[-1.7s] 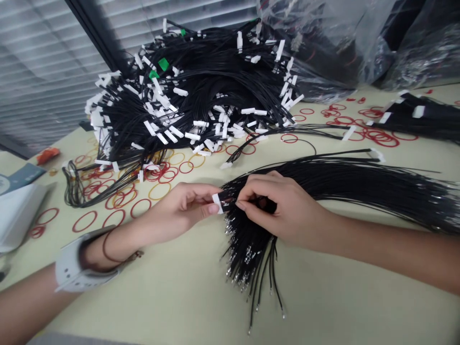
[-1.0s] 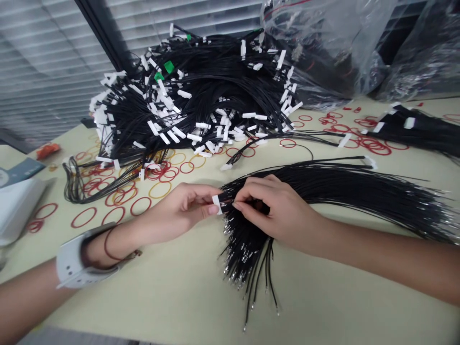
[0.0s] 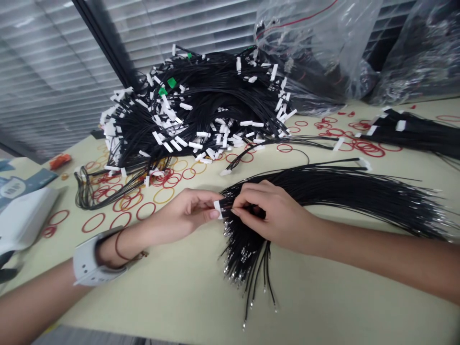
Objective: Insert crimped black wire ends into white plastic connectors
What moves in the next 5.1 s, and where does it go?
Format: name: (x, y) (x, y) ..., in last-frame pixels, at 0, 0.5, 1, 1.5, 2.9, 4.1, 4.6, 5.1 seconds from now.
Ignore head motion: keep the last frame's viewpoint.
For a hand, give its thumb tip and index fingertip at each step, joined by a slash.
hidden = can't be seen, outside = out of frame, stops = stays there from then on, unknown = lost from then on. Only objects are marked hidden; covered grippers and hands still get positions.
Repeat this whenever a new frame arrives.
left hand: (225, 213)/(237, 208) (227, 216)/(236, 212) (230, 212)/(240, 207) (229, 211)/(238, 211) (225, 215)/(233, 214) (228, 217)/(233, 220) (226, 212)/(236, 211) (227, 216)/(239, 210)
right hand: (239, 210)/(238, 215) (238, 210)/(239, 215) (239, 205)/(239, 212) (241, 204)/(246, 209) (239, 205)/(241, 210) (239, 205)/(240, 213) (242, 203)/(243, 210) (238, 206)/(239, 214)

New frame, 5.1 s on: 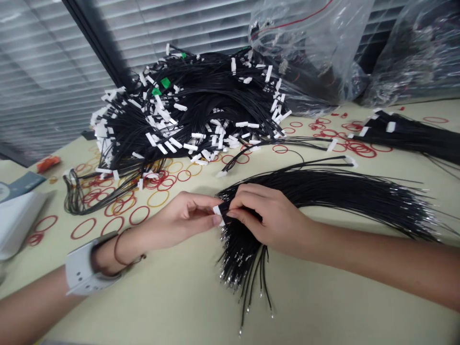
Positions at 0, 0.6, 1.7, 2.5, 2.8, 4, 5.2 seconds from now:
white plastic connector: (218, 216) (222, 214) (204, 198) (202, 199) (204, 201) (206, 205) (214, 209)
few black crimped wires: (228, 212) (230, 192) (219, 193) hidden hidden hidden hidden
left hand: (223, 220)/(234, 214) (209, 212)/(227, 201) (213, 202)/(221, 192) (211, 204)/(217, 192) (212, 205)/(219, 192) (215, 210)/(225, 200) (222, 215)/(232, 204)
right hand: (233, 210)/(235, 217) (231, 198)/(227, 186) (238, 212)/(240, 219) (243, 200)/(244, 208) (243, 199)/(243, 207) (244, 201)/(241, 208) (240, 207)/(239, 214)

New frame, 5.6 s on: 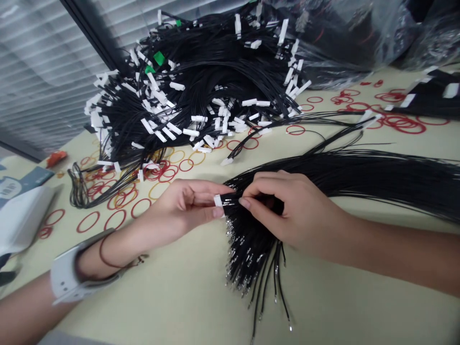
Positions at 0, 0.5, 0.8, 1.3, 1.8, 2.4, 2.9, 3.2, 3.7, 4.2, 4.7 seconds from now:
white plastic connector: (218, 203) (218, 203) (219, 206) (219, 206) (220, 207) (221, 209) (225, 207) (224, 207) (226, 218) (226, 208) (223, 203)
few black crimped wires: (239, 201) (239, 202) (237, 204) (234, 205) (234, 206) (233, 209) (234, 204) (234, 202) (235, 211) (237, 204) (234, 197)
left hand: (228, 211)/(239, 196) (228, 211)/(240, 194) (230, 212)/(243, 193) (230, 216)/(242, 192) (230, 214)/(242, 192) (231, 217)/(242, 193) (232, 213)/(244, 189) (226, 208)/(240, 190) (230, 220)/(242, 202) (229, 208)/(243, 198) (226, 200)/(240, 191)
right hand: (247, 201)/(246, 208) (246, 202)/(247, 210) (245, 203)/(245, 210) (241, 206)/(244, 214) (242, 205)/(244, 214) (240, 208)/(243, 217) (240, 199)/(242, 209) (241, 199)/(243, 211) (242, 210)/(245, 222) (243, 203)/(245, 213) (242, 198)/(243, 205)

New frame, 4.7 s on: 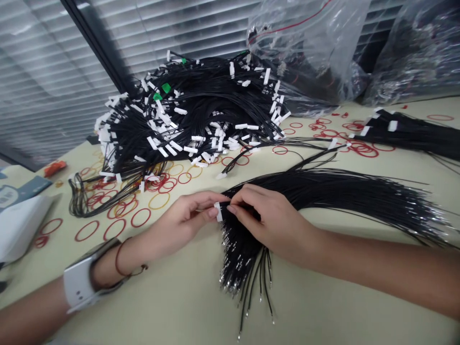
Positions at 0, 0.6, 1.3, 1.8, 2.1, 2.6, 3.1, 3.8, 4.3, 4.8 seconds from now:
white plastic connector: (218, 212) (215, 209) (216, 211) (216, 213) (215, 213) (216, 215) (217, 215) (219, 224) (219, 215) (217, 213)
few black crimped wires: (228, 207) (235, 201) (229, 206) (228, 209) (228, 210) (228, 210) (228, 210) (228, 215) (229, 209) (236, 201)
left hand: (221, 209)/(232, 202) (219, 207)/(229, 203) (221, 209)/(232, 201) (219, 210)/(230, 204) (218, 210)/(229, 205) (219, 212)/(233, 205) (220, 213)/(233, 204) (223, 222)/(236, 210) (221, 213)/(234, 206) (221, 211)/(235, 204)
right hand: (234, 207)/(235, 213) (240, 201)/(244, 207) (237, 205)/(238, 212) (237, 209)/(237, 217) (237, 210)/(236, 219) (235, 210)/(235, 218) (235, 209)/(235, 217) (233, 213)/(236, 221) (237, 210)/(240, 218) (243, 201)/(240, 209)

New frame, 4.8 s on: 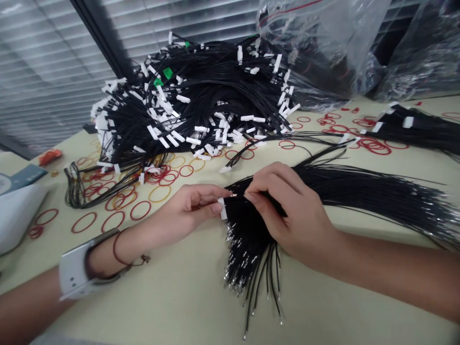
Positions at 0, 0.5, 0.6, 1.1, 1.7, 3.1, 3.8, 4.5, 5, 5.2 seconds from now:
white plastic connector: (222, 208) (223, 210) (222, 210) (228, 218) (223, 210) (225, 216) (220, 212) (224, 218) (214, 202) (213, 201)
few black crimped wires: (244, 196) (236, 204) (236, 205) (237, 214) (236, 205) (235, 213) (235, 210) (234, 216) (230, 199) (228, 199)
left hand: (227, 205)/(241, 199) (227, 209)/(243, 198) (227, 208)/(243, 197) (231, 217)/(245, 204) (226, 208)/(241, 198) (227, 214)/(243, 205) (225, 207)/(238, 200) (228, 213)/(245, 206) (220, 200)/(233, 195) (219, 198)/(231, 192)
right hand: (251, 195)/(248, 204) (245, 203)/(244, 210) (244, 203)/(244, 211) (244, 207)/(242, 217) (250, 206)/(240, 207) (244, 211)/(245, 217) (245, 206)/(247, 214) (241, 209)/(243, 219) (257, 168)/(250, 172) (266, 166)/(260, 166)

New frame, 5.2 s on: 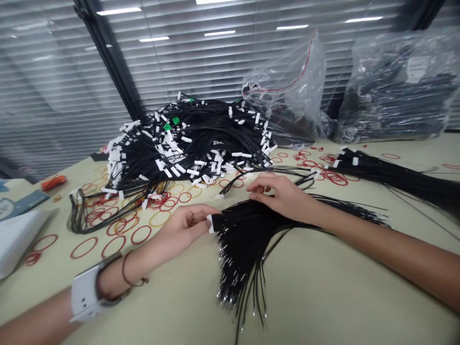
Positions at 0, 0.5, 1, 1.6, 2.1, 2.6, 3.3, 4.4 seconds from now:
white plastic connector: (211, 223) (210, 220) (211, 221) (215, 228) (217, 229) (218, 230) stops
left hand: (216, 221)/(225, 216) (215, 217)/(222, 211) (217, 220)/(224, 213) (220, 227)/(228, 221) (222, 228)/(229, 221) (222, 230)/(229, 222) (224, 230)/(230, 223) (225, 233)/(232, 224)
right hand: (253, 195)/(248, 194) (245, 241)/(248, 250) (239, 229)/(237, 234) (236, 229)/(236, 235) (237, 230)/(237, 237) (238, 233)/(237, 240) (240, 233)/(238, 240) (243, 236)/(239, 242)

